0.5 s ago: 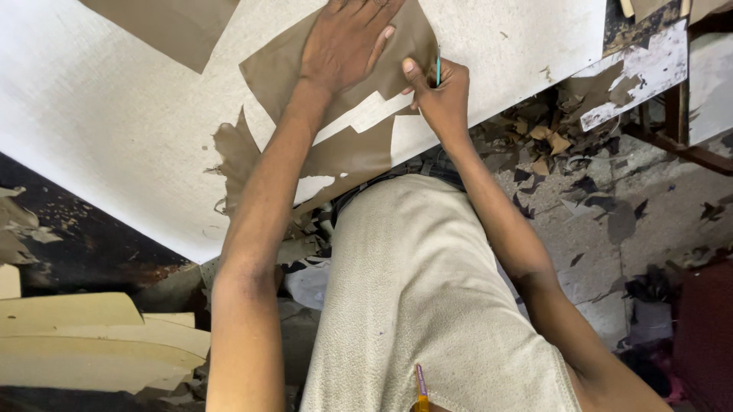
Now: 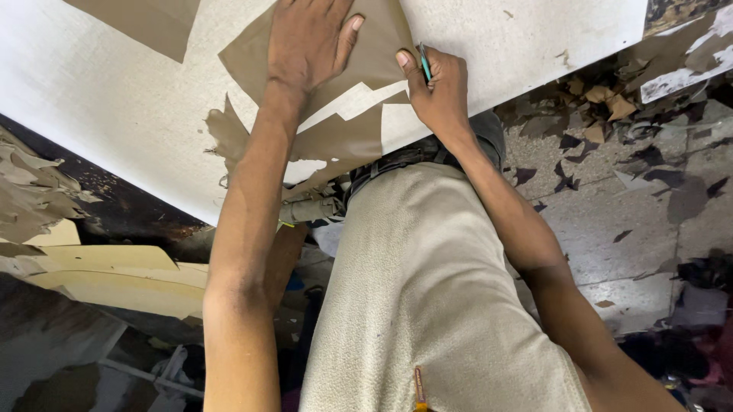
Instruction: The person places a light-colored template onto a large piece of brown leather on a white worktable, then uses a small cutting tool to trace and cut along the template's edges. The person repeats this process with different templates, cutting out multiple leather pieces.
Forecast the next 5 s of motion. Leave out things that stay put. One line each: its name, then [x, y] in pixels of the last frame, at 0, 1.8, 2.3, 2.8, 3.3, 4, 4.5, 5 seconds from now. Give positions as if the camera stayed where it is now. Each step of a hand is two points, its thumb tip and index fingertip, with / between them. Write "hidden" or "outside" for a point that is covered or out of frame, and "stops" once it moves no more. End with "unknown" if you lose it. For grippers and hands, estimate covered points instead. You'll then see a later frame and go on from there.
rectangular brown leather piece with notch: [326, 55] [341, 45] [313, 36] [317, 19] outside stops
yellow cardboard template with hole: [103, 259] [103, 259] [103, 259] [103, 259] [103, 259] [249, 208] [398, 157] [337, 28]
teal cutting knife: [425, 64] [435, 59] [473, 83] [452, 24] outside outside [483, 131] outside
left hand: [357, 17]/outside [361, 14]/[353, 5] [420, 39]/outside [278, 70]/[235, 32] [121, 250]/[106, 249] [107, 306]/[107, 298] [299, 213]/[293, 200] [240, 128]/[225, 92]
right hand: [400, 53]/[416, 82] [400, 53]/[414, 90] [442, 74]/[433, 72] [425, 16]/[424, 20] [424, 28]/outside outside/[457, 1] [470, 98]/[441, 100] outside

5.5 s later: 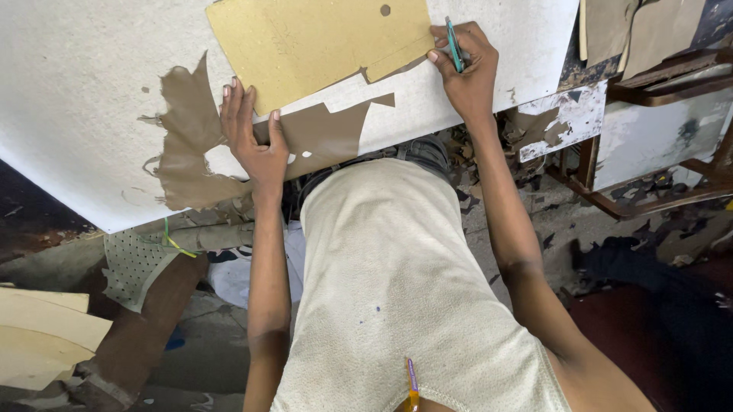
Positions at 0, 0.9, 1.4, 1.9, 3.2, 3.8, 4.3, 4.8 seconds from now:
rectangular brown leather piece with notch: [339, 12] [339, 12] [339, 12] [339, 12] [339, 12] [339, 12] [339, 12] [356, 46]
yellow cardboard template with hole: [321, 41] [322, 52] [322, 54] [321, 57] [326, 50] [344, 47] [332, 43] [241, 34]
teal cutting knife: [454, 46] [460, 48] [460, 50] [447, 57] hidden [507, 88] [494, 62] [480, 34]
left hand: [276, 114]/[253, 89] [277, 110]/[255, 87] [280, 110]/[259, 85] [362, 45]/[331, 19] [338, 78]/[303, 33] [340, 68]/[306, 33] [306, 72]/[272, 45] [165, 64]/[119, 38]
right hand: [431, 53]/[434, 46] [434, 52]/[441, 50] [432, 52]/[440, 46] [397, 82]/[370, 69] [497, 59]/[484, 60] [487, 85]/[483, 79] unknown

